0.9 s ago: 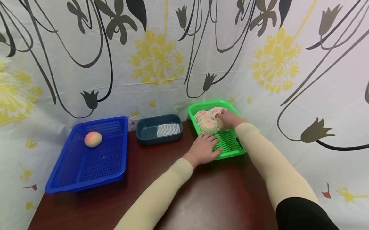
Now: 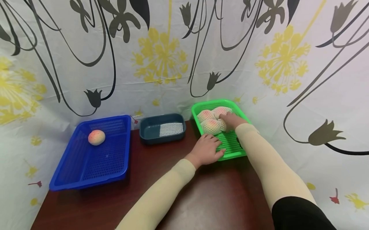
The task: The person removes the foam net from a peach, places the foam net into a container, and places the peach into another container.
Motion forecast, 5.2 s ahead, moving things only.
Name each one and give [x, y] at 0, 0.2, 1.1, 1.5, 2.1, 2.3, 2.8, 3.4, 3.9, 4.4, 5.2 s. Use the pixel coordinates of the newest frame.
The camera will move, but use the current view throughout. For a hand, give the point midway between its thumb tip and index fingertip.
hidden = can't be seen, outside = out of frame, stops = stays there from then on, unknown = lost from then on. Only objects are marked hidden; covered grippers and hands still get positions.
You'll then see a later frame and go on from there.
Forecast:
peach: [223, 124] [224, 123] [229, 120] [226, 123] [199, 136] [190, 139] [172, 145] [164, 155] [163, 159] [163, 158] [169, 155]
white foam net: [223, 125] [223, 124] [229, 120] [224, 123] [197, 136] [188, 140] [170, 145] [163, 156] [161, 160] [161, 159] [167, 156]
left hand: [227, 147] [227, 147] [227, 147] [223, 146] [181, 142] [167, 141] [156, 144] [156, 144] [156, 145] stops
right hand: [225, 125] [225, 122] [233, 121] [228, 124] [202, 137] [192, 140] [174, 146] [168, 154] [166, 159] [164, 159] [172, 153]

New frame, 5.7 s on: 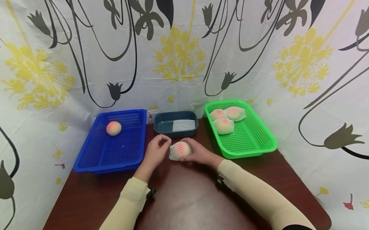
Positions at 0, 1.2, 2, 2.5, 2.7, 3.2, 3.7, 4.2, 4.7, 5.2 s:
peach: [182, 150] [182, 138] [180, 141] [179, 142] [179, 142] [178, 143] [175, 143] [173, 144] stops
white foam net: [180, 151] [181, 138] [180, 142] [180, 142] [180, 143] [179, 143] [182, 143] [185, 144] [188, 147] [190, 145]
right hand: [184, 150] [184, 138] [182, 142] [182, 143] [182, 143] [181, 144] [185, 144] [189, 145] [192, 147] [194, 145]

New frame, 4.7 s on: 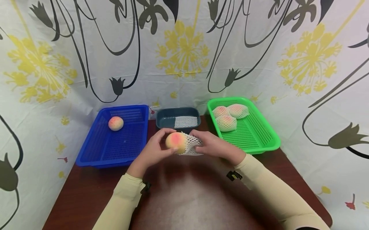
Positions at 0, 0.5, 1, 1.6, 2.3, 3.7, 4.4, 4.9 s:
white foam net: [191, 144] [193, 142] [192, 132] [185, 116] [183, 112] [177, 121] [178, 121] [184, 121]
right hand: [194, 145] [197, 142] [198, 132] [195, 116] [191, 113] [187, 124] [186, 123] [189, 126]

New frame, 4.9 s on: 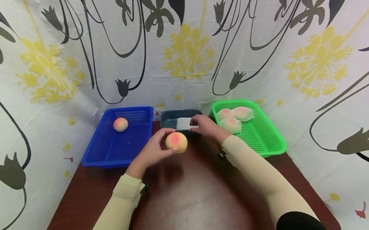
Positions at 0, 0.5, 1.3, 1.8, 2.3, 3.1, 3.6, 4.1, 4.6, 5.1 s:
peach: [176, 142] [178, 144] [163, 134] [146, 122] [134, 116] [128, 110] [131, 112] [135, 119] [136, 122] [135, 124]
left hand: [180, 140] [181, 143] [167, 133] [148, 120] [137, 114] [131, 106] [133, 110] [137, 118] [137, 121] [136, 123]
right hand: [193, 128] [200, 141] [202, 148] [202, 149] [203, 149] [203, 150] [203, 151] [202, 153] stops

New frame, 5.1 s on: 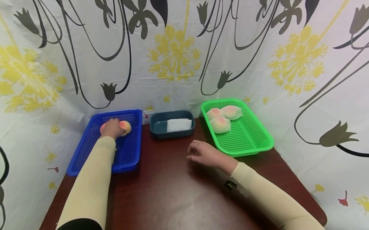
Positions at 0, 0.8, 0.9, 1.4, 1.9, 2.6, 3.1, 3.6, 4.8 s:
left hand: [125, 127] [143, 119] [152, 126] [175, 150] [176, 150] [192, 144] [220, 142] [237, 145] [238, 146]

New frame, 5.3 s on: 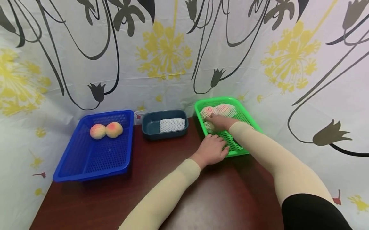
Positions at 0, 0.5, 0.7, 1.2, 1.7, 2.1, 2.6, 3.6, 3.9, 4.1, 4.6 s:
peach in white foam net: [210, 126] [210, 126] [210, 126] [215, 119] [208, 122] [190, 132] [173, 141] [167, 155] [167, 155] [167, 155] [169, 152]
left hand: [231, 146] [231, 146] [231, 146] [231, 147] [211, 140] [173, 137] [157, 140] [159, 142] [161, 144] stops
right hand: [211, 125] [210, 126] [211, 126] [218, 120] [210, 123] [194, 133] [177, 143] [170, 155] [169, 155] [169, 155] [173, 147]

